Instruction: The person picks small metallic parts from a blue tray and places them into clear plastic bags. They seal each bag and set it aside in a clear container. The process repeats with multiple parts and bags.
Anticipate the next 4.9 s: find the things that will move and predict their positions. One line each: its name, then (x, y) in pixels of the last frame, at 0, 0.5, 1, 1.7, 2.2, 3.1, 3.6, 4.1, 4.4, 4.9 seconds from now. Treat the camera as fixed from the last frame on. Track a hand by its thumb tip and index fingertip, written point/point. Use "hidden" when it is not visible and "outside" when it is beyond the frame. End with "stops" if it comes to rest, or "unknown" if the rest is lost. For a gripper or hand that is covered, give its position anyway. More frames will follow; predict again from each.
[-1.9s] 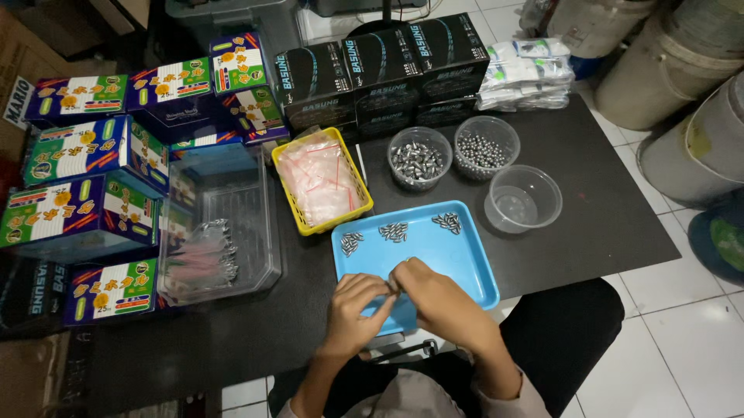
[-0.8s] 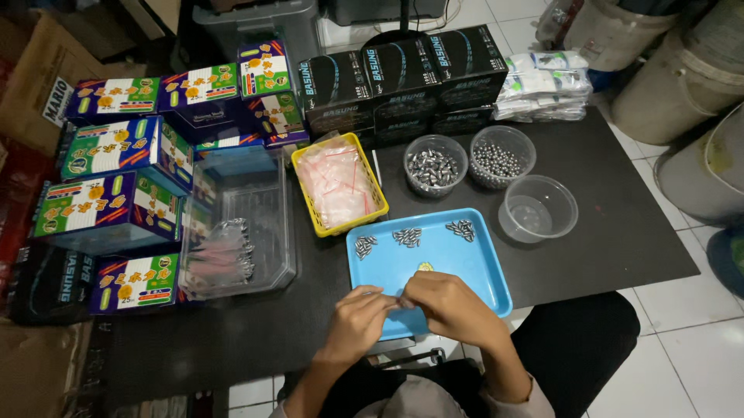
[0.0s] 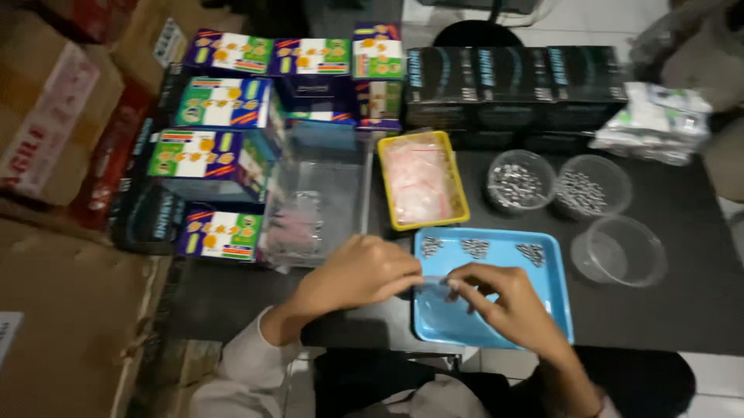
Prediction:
clear zip bag of metal parts: (432, 284) (317, 196) (299, 209) stops
small clear zip bag: hidden hidden hidden hidden hidden (483, 237) (465, 251) (473, 260) (472, 272) (467, 279)
left hand: (423, 281)/(406, 277) (293, 223)/(293, 217) (268, 213)/(263, 220) (307, 212)/(307, 213) (409, 264)/(408, 253) (465, 237)/(464, 232) (476, 266)/(457, 265) (483, 302)/(496, 255) (490, 303)/(478, 294) (474, 312)/(487, 293)
right hand: (451, 285)/(446, 291) (310, 170)/(307, 172) (310, 179)/(305, 183) (379, 193)/(343, 175) (419, 215)/(427, 200) (505, 242)/(505, 245) (473, 263)/(469, 247) (484, 267)/(485, 271) (483, 276)/(476, 278) (476, 285)/(462, 277)

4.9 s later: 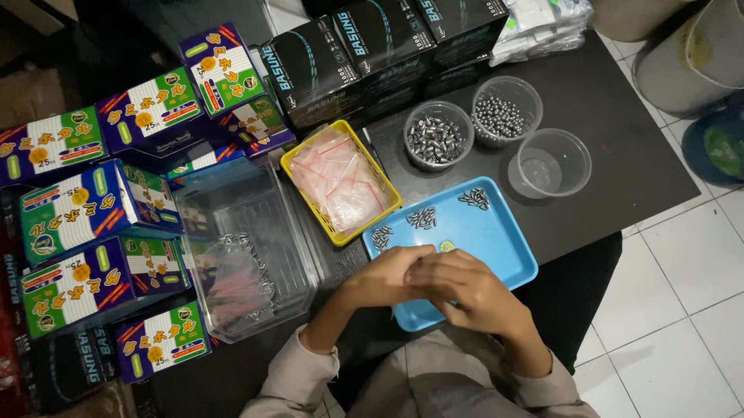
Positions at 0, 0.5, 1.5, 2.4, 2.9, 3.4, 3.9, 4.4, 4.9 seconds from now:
small clear zip bag: (414, 272) (420, 269) (368, 276) (377, 283) (363, 288) (362, 279) (352, 279) (352, 272) (356, 272)
bunch of small metal sinkers: (381, 238) (381, 238) (381, 231) (382, 243) (394, 277) stops
left hand: (435, 293)/(441, 265) (437, 287)/(444, 269) (355, 282)/(380, 249) (370, 276)/(383, 258) (339, 270)/(361, 260) (379, 284)/(365, 255) (357, 289)/(360, 260) (358, 281)/(359, 255) (366, 276)/(361, 253)
right hand: (420, 287)/(404, 285) (454, 283)/(432, 281) (393, 265)/(376, 238) (383, 256)/(378, 252) (415, 273)/(390, 253) (391, 277)/(391, 276) (397, 289)/(390, 282) (413, 287)/(388, 270) (401, 288)/(394, 281)

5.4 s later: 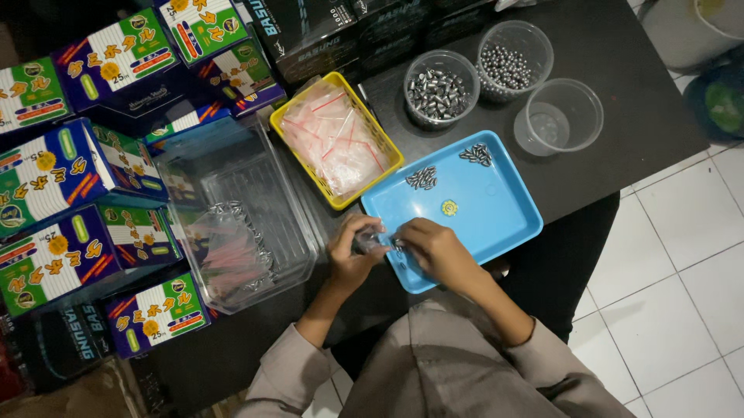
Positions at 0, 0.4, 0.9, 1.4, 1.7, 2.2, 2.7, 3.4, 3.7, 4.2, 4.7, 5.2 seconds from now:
bunch of small metal sinkers: (399, 244) (398, 242) (390, 238) (387, 235) (390, 237) (401, 247) (402, 244) (394, 241) (398, 238) (384, 234) stops
left hand: (394, 244)/(379, 221) (400, 248)/(383, 221) (399, 247)/(384, 221) (398, 247)/(382, 223) (399, 247)/(384, 221) (394, 241)/(383, 219) (379, 228)/(369, 213) (386, 237)/(374, 213) (402, 248)/(383, 217) stops
right hand: (405, 243)/(397, 243) (392, 240)/(393, 235) (385, 236)/(379, 230) (384, 236)/(380, 229) (383, 236)/(380, 228) (407, 224)/(397, 213) (407, 268)/(396, 242) (400, 254)/(402, 254) (402, 234)/(396, 232) (390, 234)/(382, 235) (389, 236)/(379, 227) (390, 232)/(382, 224)

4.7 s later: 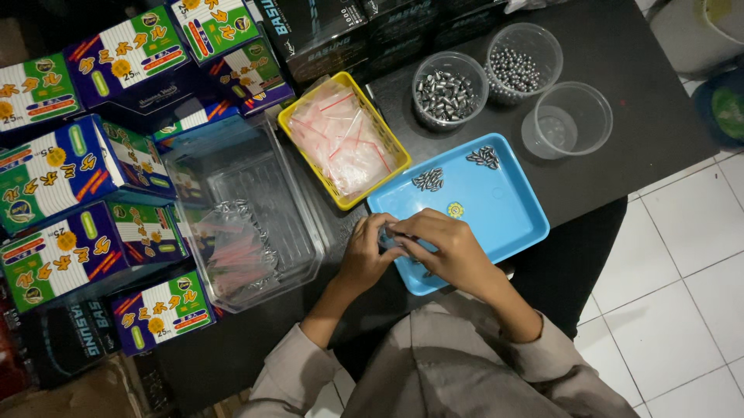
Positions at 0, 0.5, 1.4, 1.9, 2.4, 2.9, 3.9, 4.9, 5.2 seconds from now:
small clear zip bag: (387, 238) (388, 238) (376, 239) (369, 236) stops
bunch of small metal sinkers: (394, 236) (395, 236) hidden hidden (404, 243) (414, 246) (384, 236) (402, 248) (401, 251)
left hand: (411, 250)/(395, 219) (410, 252)/(393, 219) (409, 241)/(378, 215) (400, 232)/(380, 228) (401, 233)/(381, 233) (401, 233)/(381, 232) (388, 229)/(379, 230) (399, 233)/(378, 233) (400, 233)/(379, 234)
right hand: (398, 237)/(388, 228) (399, 233)/(391, 226) (407, 250)/(401, 242) (406, 253)/(403, 245) (403, 253)/(402, 244) (410, 238)/(410, 229) (386, 238)/(381, 230) (412, 262)/(412, 253) (409, 264)/(412, 251)

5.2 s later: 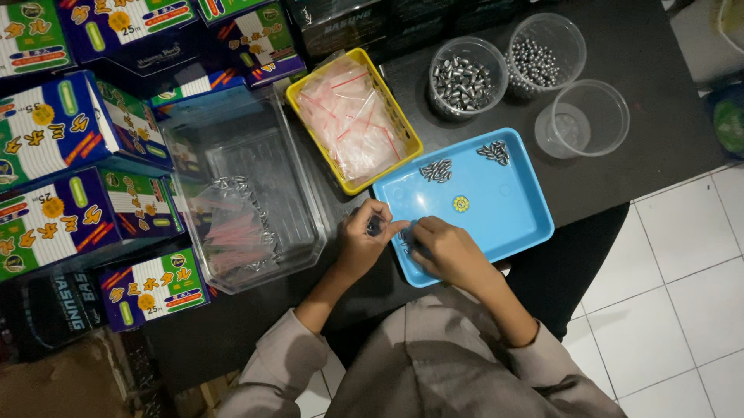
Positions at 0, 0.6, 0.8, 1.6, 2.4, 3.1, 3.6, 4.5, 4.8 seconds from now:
bunch of small metal sinkers: (406, 240) (412, 245) (411, 239) (412, 251) (415, 237) (419, 223) (380, 229) stops
right hand: (413, 254)/(417, 241) (416, 248)/(410, 230) (412, 231)/(414, 227) (413, 247)/(406, 226) (406, 241)/(404, 230) (420, 227)/(416, 222) (384, 233)/(378, 228) (381, 231)/(374, 225) (378, 230)/(374, 226)

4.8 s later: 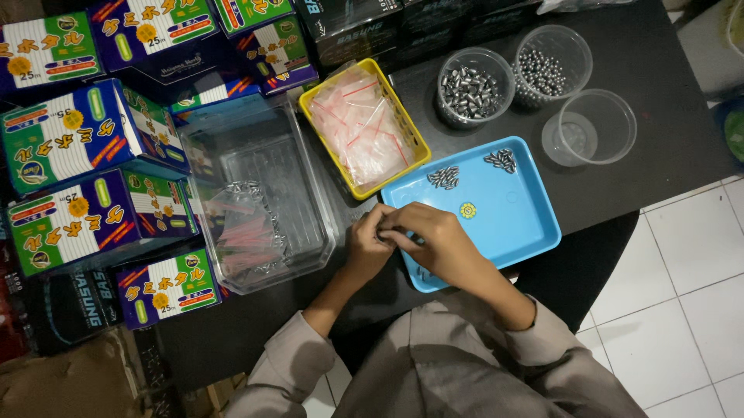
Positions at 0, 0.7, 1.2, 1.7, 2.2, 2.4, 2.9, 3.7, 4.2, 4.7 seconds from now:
left hand: (402, 227)/(399, 223) (413, 221)/(396, 225) (415, 225)/(396, 227) (410, 227)/(399, 225) (400, 227)/(399, 221) (404, 228)/(397, 222) (416, 222)/(396, 225) (414, 221)/(397, 223) (413, 220)/(396, 224) (408, 224)/(399, 224)
right hand: (387, 233)/(384, 229) (425, 256)/(415, 245) (418, 254)/(419, 247) (403, 237)/(411, 226) (393, 232)/(393, 228) (389, 235)/(389, 229) (442, 282)/(425, 270) (426, 296)/(425, 289) (426, 291)/(429, 290) (409, 243)/(408, 238)

